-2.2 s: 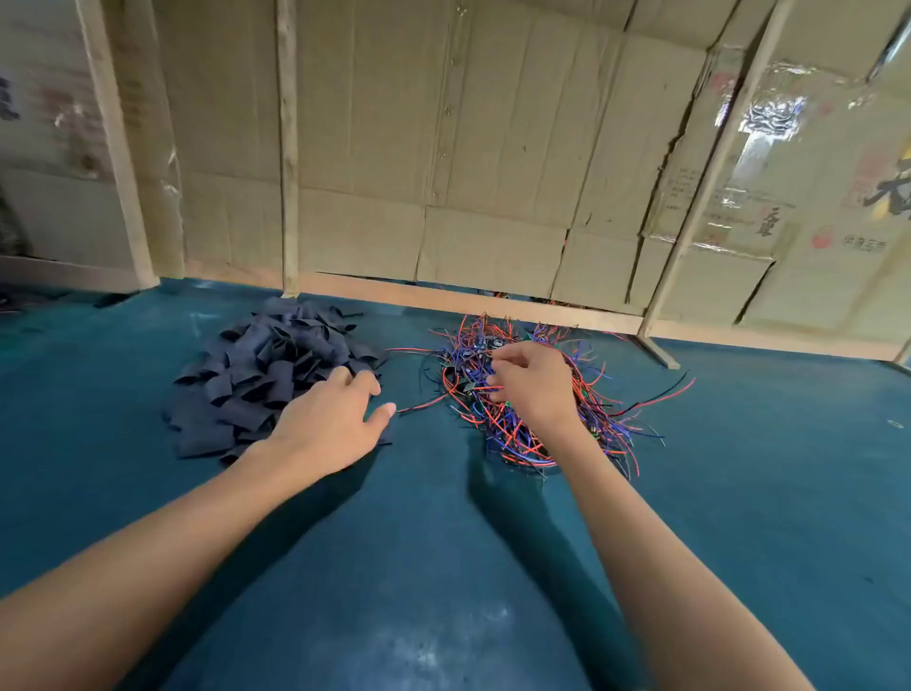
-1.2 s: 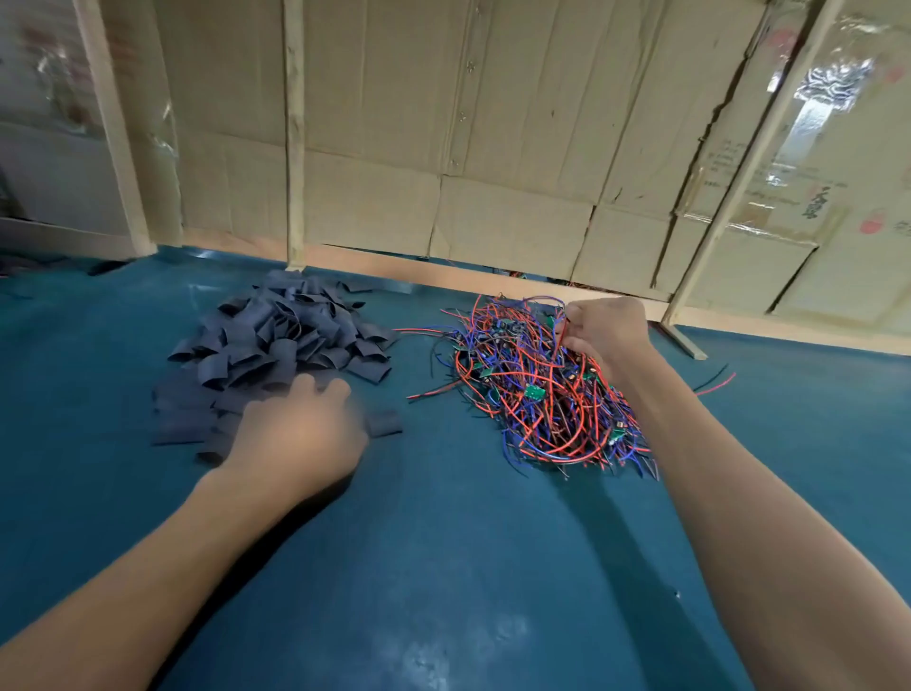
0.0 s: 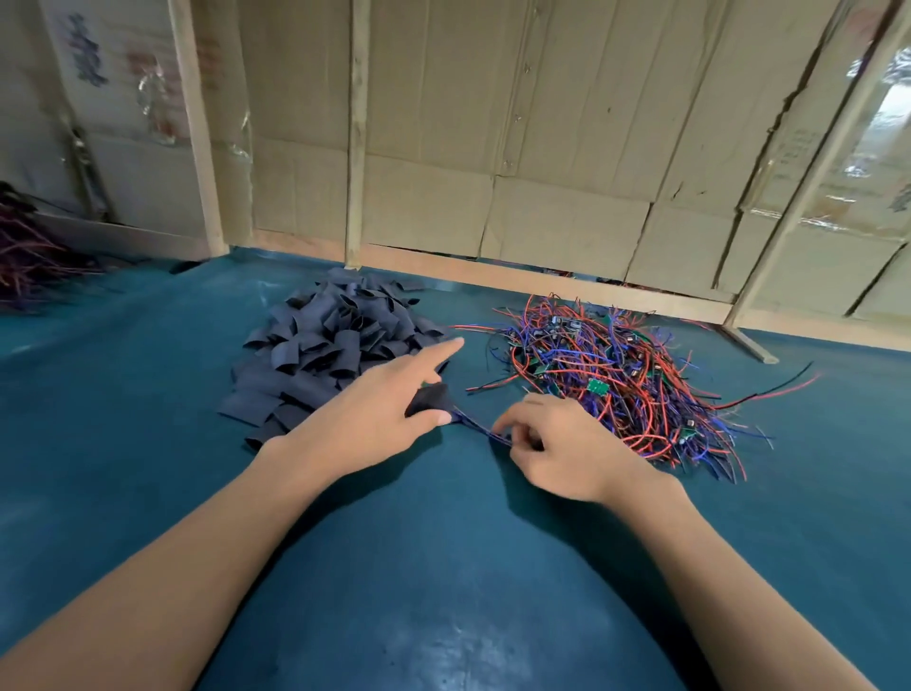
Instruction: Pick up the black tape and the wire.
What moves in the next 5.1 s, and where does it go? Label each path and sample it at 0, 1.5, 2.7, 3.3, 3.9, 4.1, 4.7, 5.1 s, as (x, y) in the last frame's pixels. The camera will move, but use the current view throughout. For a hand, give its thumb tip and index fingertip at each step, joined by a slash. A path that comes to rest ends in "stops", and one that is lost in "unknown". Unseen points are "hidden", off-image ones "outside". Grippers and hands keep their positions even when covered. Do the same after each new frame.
large black tape sleeve: (431, 399) (450, 399) (462, 418) (479, 407) (486, 427) (484, 450) (500, 502) (505, 537)
colored wires with circuit board: (501, 437) (495, 391) (508, 418) (496, 404) (498, 423) (511, 454) (504, 506) (495, 538)
left hand: (449, 413)/(459, 334) (451, 406)/(470, 378) (458, 419)/(476, 394) (472, 411)/(489, 386) (487, 439)/(496, 402) (501, 469)/(508, 431) (528, 523)/(506, 491) (383, 378)/(359, 347)
right hand: (519, 440)/(494, 430) (490, 391)/(485, 395) (517, 428)/(515, 431) (499, 407)/(508, 415) (503, 431)/(516, 422) (525, 456)/(517, 445) (589, 366)/(585, 347) (589, 393)/(600, 375)

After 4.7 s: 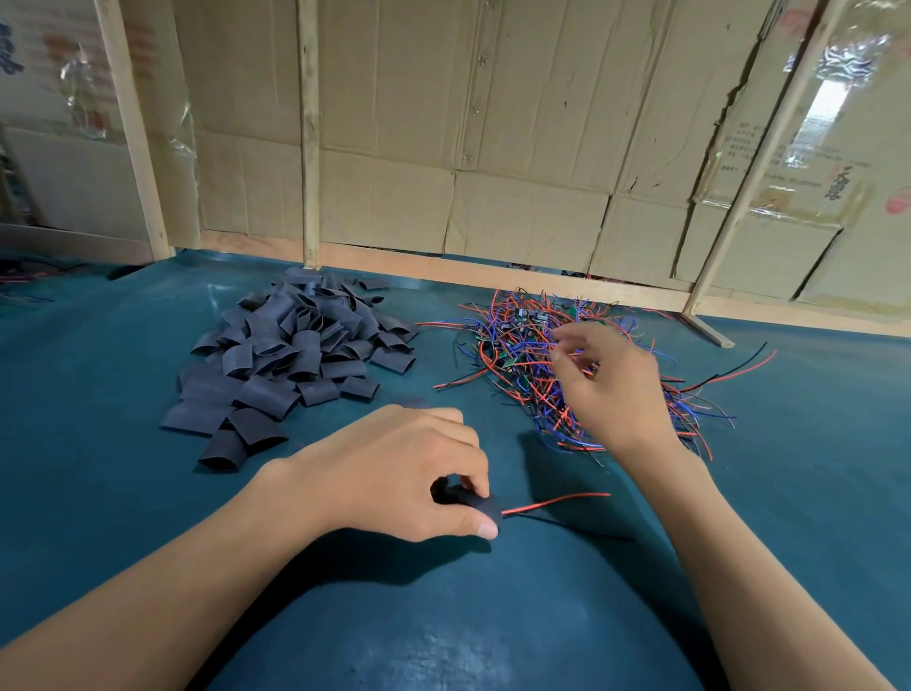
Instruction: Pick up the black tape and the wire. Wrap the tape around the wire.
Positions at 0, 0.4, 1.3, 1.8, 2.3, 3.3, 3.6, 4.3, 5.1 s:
large black tape sleeve: (467, 499) (468, 534) stops
colored wires with circuit board: (477, 504) (468, 538) stops
small black tape sleeve: hidden hidden (349, 349) (503, 498) (439, 409) (428, 404) (416, 395) hidden hidden
colored wires with circuit board: (569, 377) (571, 378) (647, 325) (638, 332) (528, 337) (485, 384) (499, 394) (510, 399) (487, 395)
left hand: (502, 520)/(479, 489) (346, 379)/(319, 348) (372, 350)/(360, 352) (527, 502)/(523, 499) (461, 421)/(448, 418) (470, 404)/(461, 372) (457, 397)/(439, 391) (434, 391)/(437, 391) (443, 397)/(448, 367)
right hand: (557, 356)/(552, 337) (559, 384)/(568, 365) (633, 315)/(643, 307) (638, 325)/(637, 313) (524, 333)/(498, 336) (476, 392)/(464, 372) (466, 400)/(460, 394) (494, 392)/(500, 411) (462, 389)/(457, 399)

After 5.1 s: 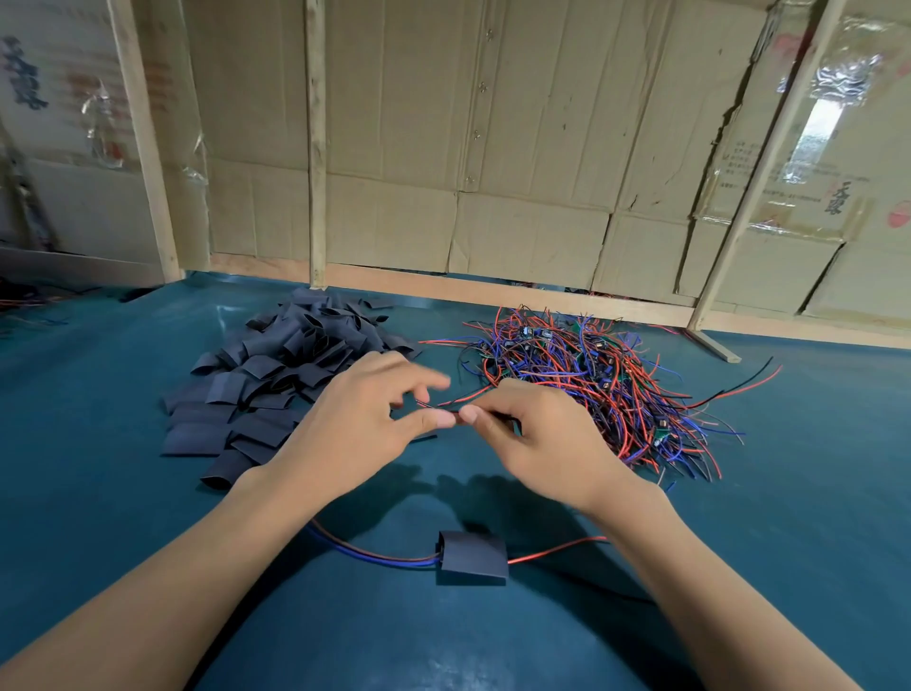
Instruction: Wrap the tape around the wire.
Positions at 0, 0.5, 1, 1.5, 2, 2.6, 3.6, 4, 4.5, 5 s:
small black tape sleeve: hidden hidden (407, 396) (414, 392) (424, 408) (425, 398) (436, 419) stops
colored wires with circuit board: (491, 413) (510, 404) (516, 404) (518, 403) (517, 400) (511, 394) (534, 491) (537, 488) (483, 424) (456, 423)
left hand: (447, 415)/(452, 385) (421, 419)/(429, 354) (442, 407)/(443, 371) (438, 396)/(443, 376) (451, 423)/(459, 340) (451, 413)/(452, 334) (451, 433)/(464, 397) (447, 440)/(463, 408) (451, 440)/(468, 393) (452, 439)/(470, 375)
right hand: (466, 407)/(461, 417) (486, 392)/(482, 402) (488, 391)/(483, 400) (489, 385)/(482, 394) (487, 386)/(482, 398) (488, 387)/(478, 375) (530, 509)/(520, 466) (548, 494)/(528, 486) (489, 439)/(480, 427) (471, 434)/(467, 421)

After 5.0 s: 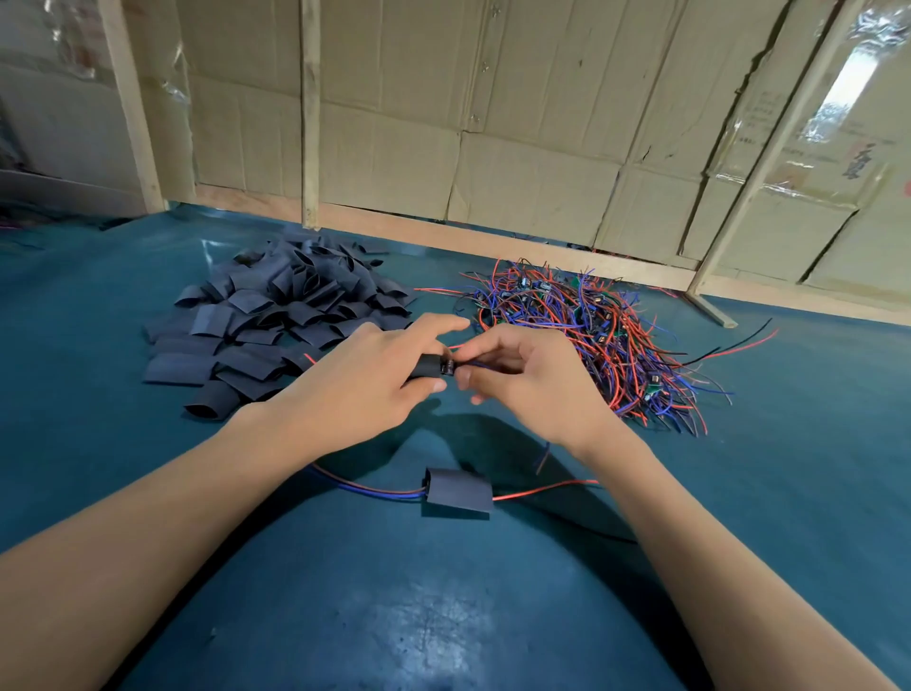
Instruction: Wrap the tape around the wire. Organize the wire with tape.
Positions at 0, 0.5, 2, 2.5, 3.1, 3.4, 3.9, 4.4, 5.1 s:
small black tape sleeve: (427, 366) (437, 358) (470, 451) stops
colored wires with circuit board: (448, 366) (453, 360) (470, 451) stops
small black tape sleeve: hidden hidden (411, 368) (394, 372) (397, 369) (379, 356) (376, 320) (373, 340) (372, 325)
colored wires with circuit board: hidden hidden hidden hidden hidden hidden (527, 319) (524, 317) (522, 250)
left hand: (443, 380)/(465, 316) (454, 374)/(476, 300) (404, 423)/(375, 429) (419, 383)/(427, 374) (420, 382)/(421, 331) (404, 370)/(406, 305) (398, 315)/(388, 290) (380, 321)/(386, 297) (378, 320)/(392, 297)
right hand: (462, 377)/(459, 362) (463, 362)/(456, 347) (514, 421)/(528, 428) (511, 375)/(538, 382) (503, 309)/(514, 319) (504, 341)/(511, 332) (521, 342)/(531, 321) (514, 298)/(526, 311) (533, 245)/(524, 242)

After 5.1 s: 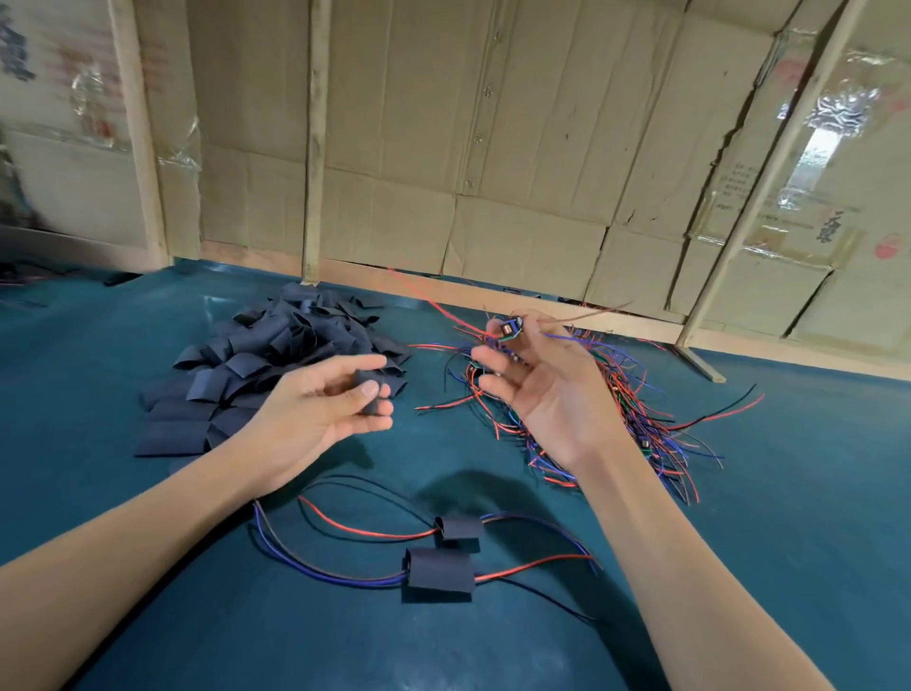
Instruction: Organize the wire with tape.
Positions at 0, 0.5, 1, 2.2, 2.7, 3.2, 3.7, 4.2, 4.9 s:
small black tape sleeve: (366, 396) (361, 411) hidden (381, 437) (377, 439) (382, 444) (381, 445) (388, 455) hidden
colored wires with circuit board: (511, 329) (511, 390) (511, 396) (515, 407) (543, 391) (538, 395) (538, 398) (540, 397) (485, 434)
left hand: (372, 390)/(386, 365) (415, 427)/(416, 394) (437, 439)/(408, 449) (430, 446)/(419, 426) (437, 464)/(374, 457) (437, 464)/(378, 464) (428, 464)/(389, 464) (428, 470)/(380, 470) (414, 431)/(369, 452)
right hand: (522, 324)/(513, 322) (492, 409)/(488, 373) (437, 429)/(438, 436) (466, 404)/(440, 401) (476, 397)/(452, 410) (457, 407)/(445, 413) (440, 431)/(450, 422) (429, 444)/(447, 432) (487, 401)/(441, 447)

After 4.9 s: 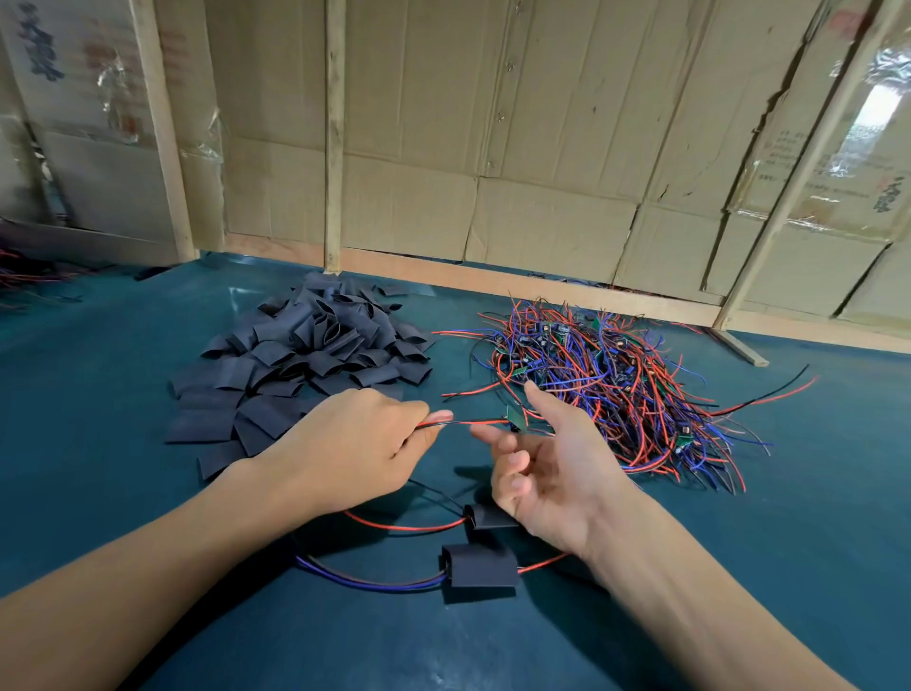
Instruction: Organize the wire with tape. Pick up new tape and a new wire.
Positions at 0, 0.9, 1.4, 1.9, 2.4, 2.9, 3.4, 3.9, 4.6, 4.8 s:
small black tape sleeve: hidden (399, 419) (413, 422) (428, 424) (424, 413) (431, 415) (442, 437) (474, 465) (458, 487) (461, 495)
colored wires with circuit board: (515, 419) (443, 417) (439, 417) (441, 421) (456, 409) (449, 413) (448, 434) (474, 462) (461, 486) (464, 492)
left hand: (440, 417)/(395, 439) (416, 402)/(380, 421) (427, 415)/(402, 420) (453, 466)/(458, 398) (446, 433)/(461, 354) (451, 434)/(469, 362) (467, 463)/(483, 376) (460, 477)/(477, 443) (464, 513)/(485, 468) (473, 513)/(492, 473)
right hand: (516, 385)/(469, 434) (455, 425)/(447, 405) (450, 422)/(454, 411) (450, 428)/(464, 424) (470, 416)/(481, 412) (465, 401)/(464, 408) (482, 400)/(482, 412) (540, 432)/(548, 441) (552, 477)/(576, 472) (558, 483)/(591, 473)

